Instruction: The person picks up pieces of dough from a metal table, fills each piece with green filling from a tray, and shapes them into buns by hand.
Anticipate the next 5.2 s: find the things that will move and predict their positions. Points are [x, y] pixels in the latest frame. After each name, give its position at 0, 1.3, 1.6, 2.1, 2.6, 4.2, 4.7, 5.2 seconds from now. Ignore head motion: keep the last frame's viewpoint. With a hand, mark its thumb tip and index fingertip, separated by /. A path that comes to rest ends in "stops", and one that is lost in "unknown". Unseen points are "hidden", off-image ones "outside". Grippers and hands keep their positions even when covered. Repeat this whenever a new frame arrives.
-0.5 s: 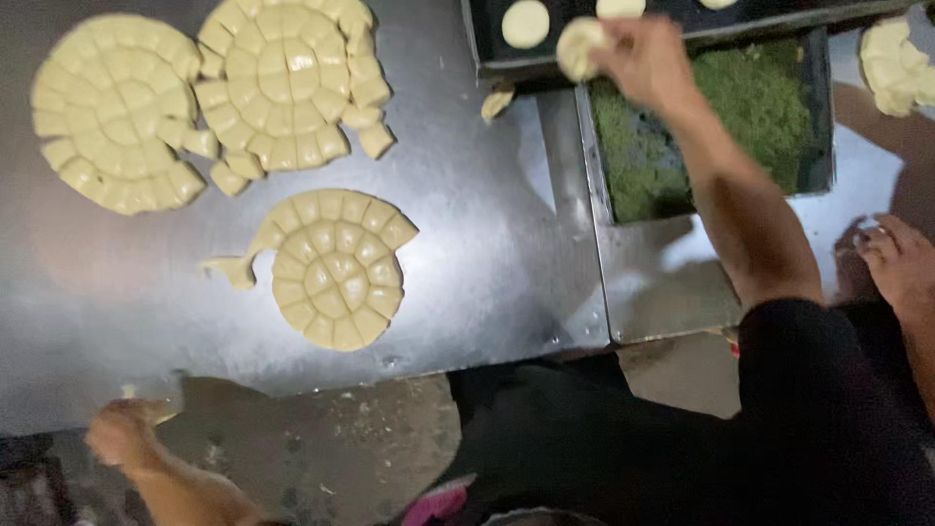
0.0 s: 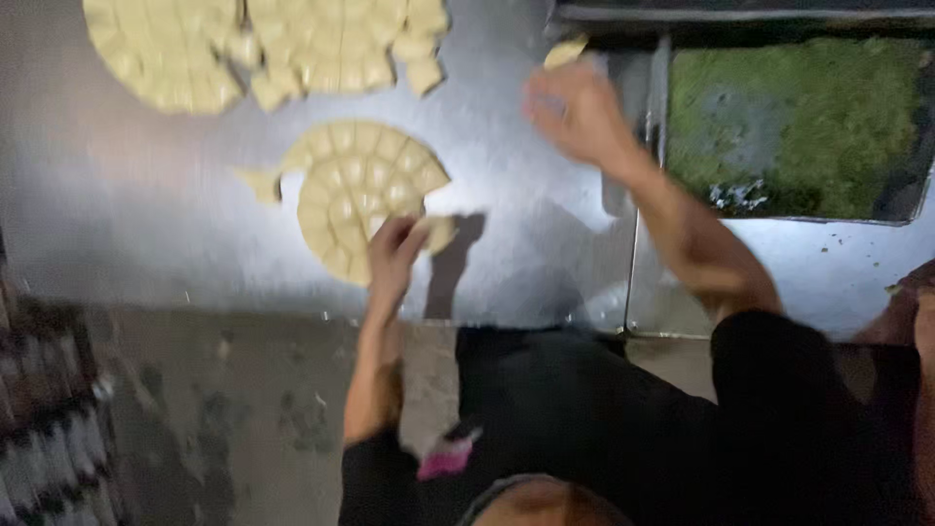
pale dough piece: [435, 234] [460, 242] [475, 236] [677, 149] [714, 140] [525, 179] [556, 247] hidden
left hand: [421, 237]/[417, 230] [459, 243]/[453, 225] [468, 235]/[468, 221] [661, 139]/[671, 139] [706, 131]/[713, 124] [509, 163]/[542, 172] [349, 159]/[339, 149] [314, 150]/[312, 144]
right hand: [538, 113]/[537, 89] [710, 135]/[707, 136] [707, 128]/[703, 145] [718, 153]/[723, 137] [762, 154]/[762, 120] [533, 215]/[527, 200] [550, 265]/[557, 231] [535, 248]/[533, 209]

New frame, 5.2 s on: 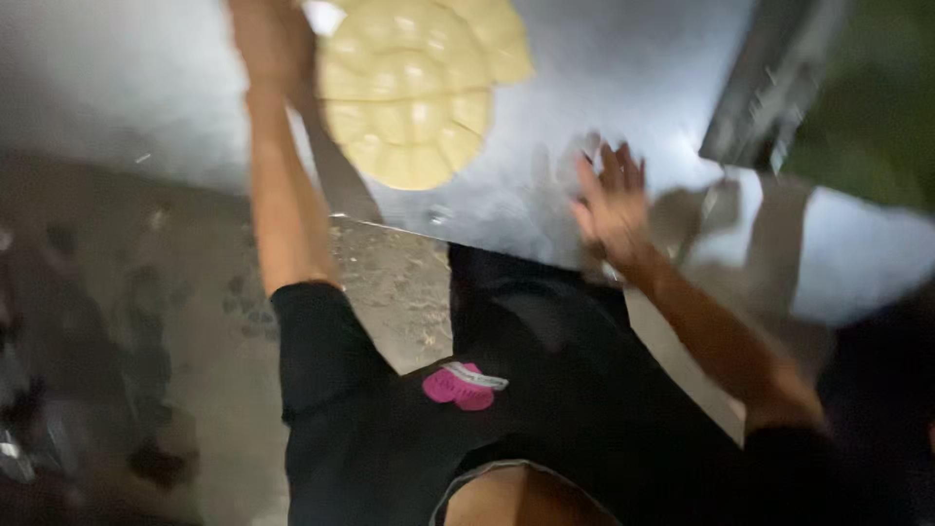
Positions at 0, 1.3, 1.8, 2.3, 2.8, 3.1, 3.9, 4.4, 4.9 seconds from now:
pale dough piece: hidden [543, 200] [581, 175] [623, 147] [487, 175] [642, 110] [901, 102] outside [933, 121]
left hand: [311, 18]/[309, 9] [517, 203]/[509, 188] [692, 145]/[682, 148] [597, 131]/[603, 130] [455, 174]/[458, 156] [611, 106]/[610, 91] [837, 80]/[838, 78] [853, 123]/[888, 61] [865, 21]/[853, 72]
right hand: [564, 198]/[575, 153] outside [734, 164]/[718, 160] [680, 121]/[680, 101] [804, 61]/[795, 50] [828, 72]/[843, 53] [898, 82]/[907, 55] outside [893, 128]/outside

